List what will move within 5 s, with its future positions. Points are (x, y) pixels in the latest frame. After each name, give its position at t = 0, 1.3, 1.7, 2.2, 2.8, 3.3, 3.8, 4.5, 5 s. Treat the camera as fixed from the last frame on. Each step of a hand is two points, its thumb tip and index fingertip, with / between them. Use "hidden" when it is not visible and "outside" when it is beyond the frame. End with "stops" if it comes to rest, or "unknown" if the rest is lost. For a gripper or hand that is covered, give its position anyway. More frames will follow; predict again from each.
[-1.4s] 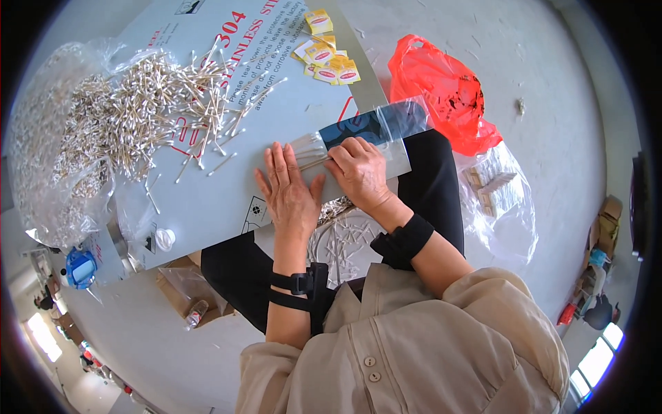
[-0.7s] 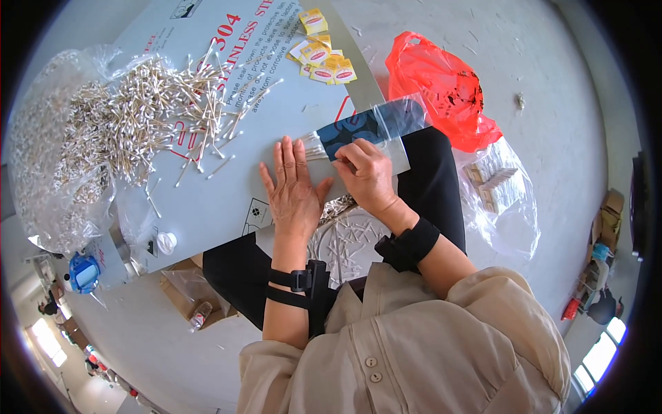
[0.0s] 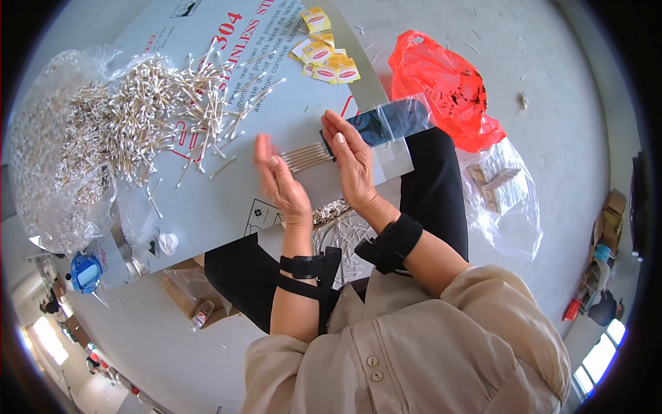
small loose bunch of cotton swabs: hidden hidden (273, 100) (289, 126) (289, 126) (289, 126) (289, 126) (294, 124) (297, 123)
left hand: (272, 156)/(261, 135) (266, 140)/(260, 130) (264, 118)/(259, 115) (255, 102)/(249, 95) (274, 89)/(272, 84) (245, 138)/(246, 124) (256, 81)/(254, 84) (301, 105)/(299, 112) (232, 167)/(219, 151)
right hand: (334, 135)/(327, 115) (346, 190)/(351, 190) (345, 190)/(350, 191) (343, 187)/(349, 188) (346, 186)/(350, 186) (346, 180)/(352, 181) (324, 43)/(328, 40) (329, 85)/(324, 82) (314, 126)/(306, 98)

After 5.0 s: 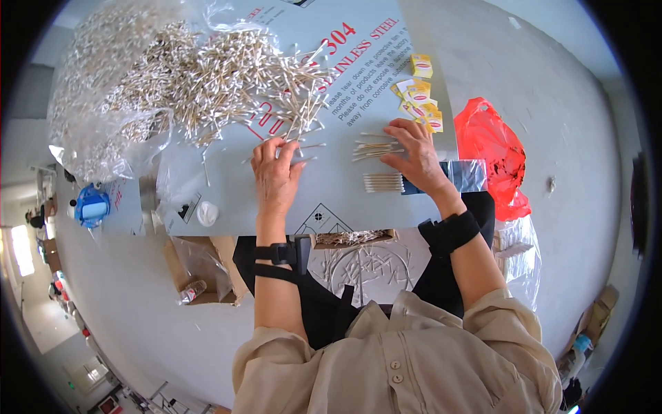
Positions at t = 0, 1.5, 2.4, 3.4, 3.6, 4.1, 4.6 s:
left hand: (299, 166)/(294, 146) (326, 142)/(324, 142) (309, 181)/(304, 183) (297, 192)/(293, 183) (251, 158)/(247, 152) (340, 137)/(341, 134) (341, 151)/(340, 132)
right hand: (389, 158)/(391, 131) (410, 172)/(411, 164) (414, 179)/(414, 172) (415, 181)/(415, 176) (414, 181)/(414, 175) (410, 184)/(418, 164) (389, 157)/(389, 146)

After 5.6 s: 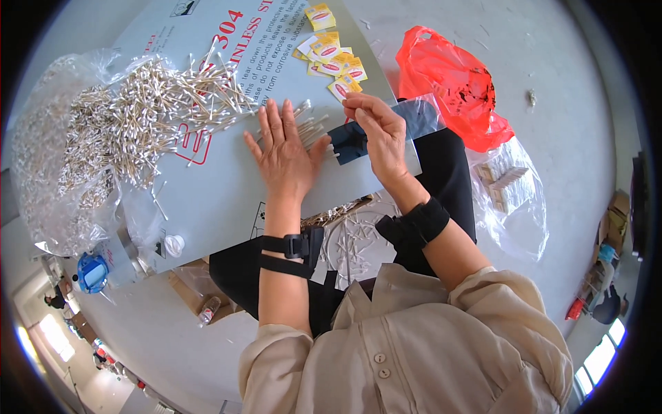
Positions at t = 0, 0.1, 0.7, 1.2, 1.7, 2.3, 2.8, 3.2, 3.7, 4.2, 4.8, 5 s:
row of cotton swabs: (319, 152) (320, 152) (312, 153) (316, 143) (316, 143) (308, 147) (306, 144) (314, 136) (313, 140) (309, 138) stops
small loose bunch of cotton swabs: (307, 125) (311, 126) (292, 122) (302, 117) (304, 119) (295, 125) (294, 123) hidden hidden hidden hidden hidden
left hand: (327, 142)/(284, 107) (333, 153)/(293, 114) (246, 135)/(233, 119) (313, 139)/(275, 109) (323, 161)/(296, 121) (288, 146)/(284, 137) (284, 140)/(281, 130) (321, 146)/(292, 116) (303, 138)/(278, 112) (277, 133)/(255, 112) (341, 176)/(309, 139) unknown
right hand: (355, 114)/(349, 105) (361, 122)/(354, 115) (327, 92)/(315, 79) (345, 91)/(327, 84) (347, 104)/(333, 96) (315, 126)/(313, 122) (318, 128)/(320, 123) (319, 119)/(323, 119) (340, 111)/(330, 98) (341, 100)/(325, 86) (337, 136)/(336, 133) (338, 135)/(339, 134)

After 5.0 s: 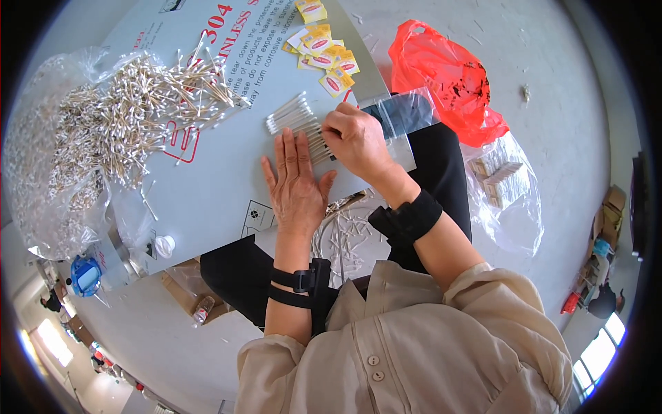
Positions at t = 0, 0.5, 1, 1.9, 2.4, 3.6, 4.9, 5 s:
row of cotton swabs: (302, 129) (298, 135) (306, 137) (307, 141) (307, 140) (307, 140) (315, 136) (316, 136)
right hand: (329, 129)/(330, 128) (342, 97)/(332, 93) (327, 97)/(311, 84) (326, 129)/(328, 127) (330, 135)/(330, 132) (346, 207)/(348, 203) (359, 127)/(353, 121) (360, 125)/(353, 119)

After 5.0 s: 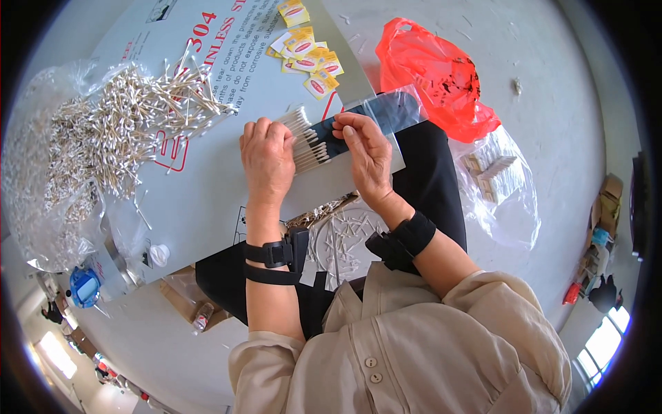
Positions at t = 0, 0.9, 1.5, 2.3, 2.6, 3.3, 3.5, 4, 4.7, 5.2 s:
left hand: (291, 139)/(288, 137) (269, 129)/(267, 119) (241, 153)/(236, 123) (252, 193)/(247, 182) (277, 191)/(266, 181) (297, 186)/(286, 174) (296, 183)/(279, 169) (316, 173)/(278, 127) (334, 175)/(292, 136) unknown
right hand: (345, 127)/(339, 122) (345, 147)/(345, 139) (324, 114)/(312, 91) (354, 165)/(349, 161) (339, 179)/(331, 168) (337, 178)/(328, 165) (337, 178)/(328, 164) (340, 178)/(331, 167) (337, 152)/(334, 149) (340, 152)/(334, 145)

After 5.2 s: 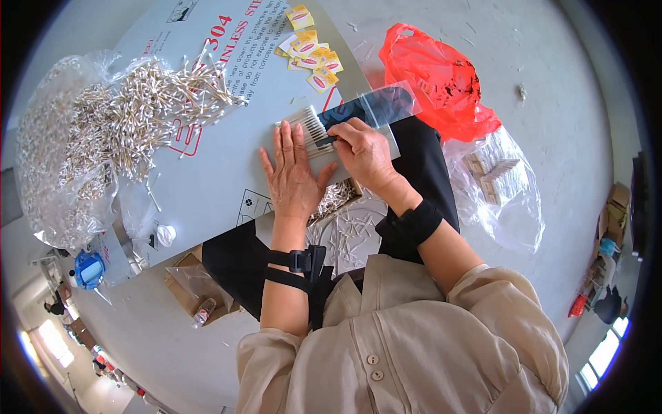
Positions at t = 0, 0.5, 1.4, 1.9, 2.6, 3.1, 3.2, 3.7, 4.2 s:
right hand: (340, 142)/(335, 136) (338, 142)/(332, 137) (335, 132)/(326, 127) (334, 128)/(323, 120) (337, 133)/(329, 126) (343, 148)/(336, 145) (343, 148)/(335, 144) (341, 148)/(334, 144) (338, 143)/(331, 133)

